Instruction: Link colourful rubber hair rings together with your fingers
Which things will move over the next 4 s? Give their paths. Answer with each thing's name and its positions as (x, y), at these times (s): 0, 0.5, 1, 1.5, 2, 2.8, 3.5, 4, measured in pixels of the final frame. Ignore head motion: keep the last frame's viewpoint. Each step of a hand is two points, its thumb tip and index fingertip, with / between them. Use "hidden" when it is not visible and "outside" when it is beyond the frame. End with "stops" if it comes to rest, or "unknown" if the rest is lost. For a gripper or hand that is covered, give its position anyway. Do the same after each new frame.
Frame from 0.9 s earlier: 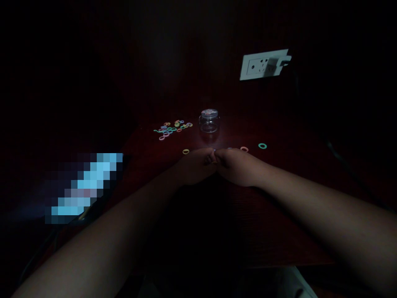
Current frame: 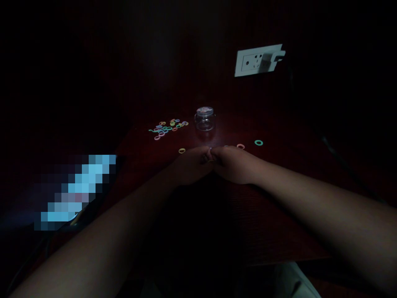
yellow rubber hair ring: (211, 161) (211, 161) (211, 161) (211, 154) (211, 153) (211, 153) (209, 152) (208, 155)
left hand: (212, 164)/(212, 165) (211, 165)/(213, 165) (211, 165)/(213, 164) (211, 159)/(210, 158) (209, 154)/(207, 154) stops
right hand: (215, 166)/(215, 167) (215, 165)/(214, 167) (215, 162)/(216, 165) (212, 156)/(216, 162) (210, 156)/(214, 162) (211, 158)/(214, 159) (210, 155)/(213, 160) (210, 158)/(209, 165)

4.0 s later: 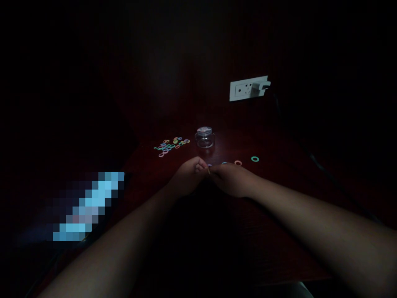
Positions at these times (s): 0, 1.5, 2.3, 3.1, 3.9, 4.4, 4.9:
left hand: (210, 171)/(208, 171) (211, 175)/(211, 176) (212, 175)/(210, 176) (210, 178)/(209, 178) stops
right hand: (211, 174)/(210, 180) (214, 177)/(213, 181) (215, 180)/(213, 181) (214, 184)/(212, 182) (212, 184)/(212, 182) (211, 189)/(210, 183) (211, 189)/(210, 183)

